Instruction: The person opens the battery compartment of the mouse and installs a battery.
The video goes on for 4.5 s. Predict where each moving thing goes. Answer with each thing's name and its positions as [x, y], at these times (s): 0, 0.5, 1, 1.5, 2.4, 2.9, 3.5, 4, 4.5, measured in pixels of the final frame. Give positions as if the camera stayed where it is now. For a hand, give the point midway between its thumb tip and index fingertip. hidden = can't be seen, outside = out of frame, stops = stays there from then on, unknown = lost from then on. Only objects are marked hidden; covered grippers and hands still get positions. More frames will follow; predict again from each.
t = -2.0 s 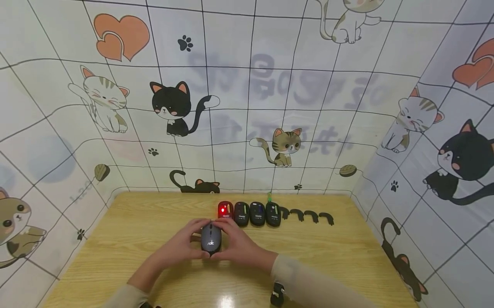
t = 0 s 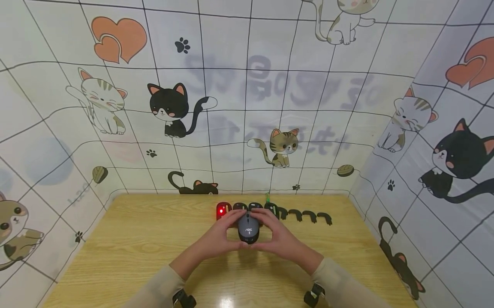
right hand: [252, 230] [253, 229] [253, 227] [252, 224] [253, 223] [253, 220] [253, 214] [250, 219] [250, 221]

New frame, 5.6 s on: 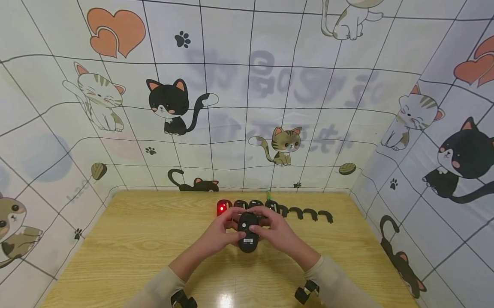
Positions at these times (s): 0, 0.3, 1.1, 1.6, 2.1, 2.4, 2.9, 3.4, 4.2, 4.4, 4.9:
black battery cover: [250, 219] [250, 218] [258, 206] [273, 206] [288, 207] [300, 206] [322, 206] [334, 208] [339, 212] stops
right hand: [251, 220] [251, 219] [263, 205] [278, 204] [293, 206] [306, 205] [328, 204] [340, 206] [345, 212] stops

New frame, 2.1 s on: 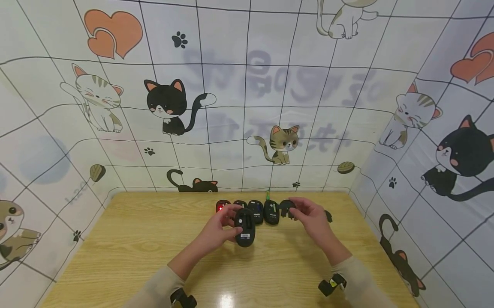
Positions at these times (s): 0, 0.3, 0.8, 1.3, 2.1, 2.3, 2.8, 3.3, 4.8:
black battery cover: [287, 206] [299, 205] [321, 205] [333, 207] [338, 211] stops
right hand: [292, 205] [305, 204] [327, 203] [339, 205] [344, 210] [345, 211] [344, 212] [344, 213] [289, 192]

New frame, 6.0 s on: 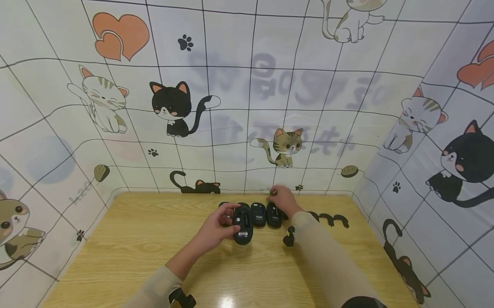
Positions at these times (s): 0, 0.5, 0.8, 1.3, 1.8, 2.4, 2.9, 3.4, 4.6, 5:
green battery: [272, 195] [273, 194] [273, 193] [272, 194] [270, 194] [272, 189] [266, 193] [260, 198] [247, 218] [247, 220]
right hand: [272, 196] [272, 196] [273, 196] [273, 198] [272, 196] [274, 191] [268, 195] [261, 198] [249, 212] [248, 215]

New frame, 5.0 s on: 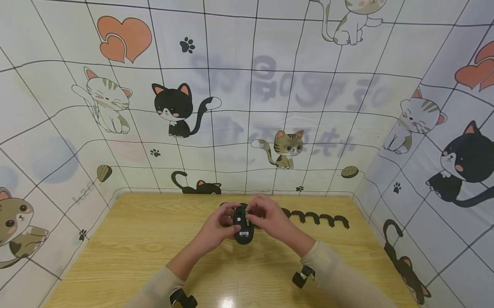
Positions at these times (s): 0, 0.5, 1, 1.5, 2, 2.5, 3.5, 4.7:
gray and black wireless mouse: [243, 225] [243, 225] [243, 224] [244, 224] [242, 222] [241, 221] [235, 218] [210, 212]
green battery: [247, 219] [246, 218] [246, 218] [248, 218] [245, 217] [244, 215] [238, 211] [214, 206]
left hand: [243, 216] [243, 216] [243, 216] [244, 217] [242, 214] [241, 212] [236, 218] [213, 213]
right hand: [248, 215] [248, 216] [249, 217] [251, 215] [247, 218] [245, 225] [239, 219] [213, 214]

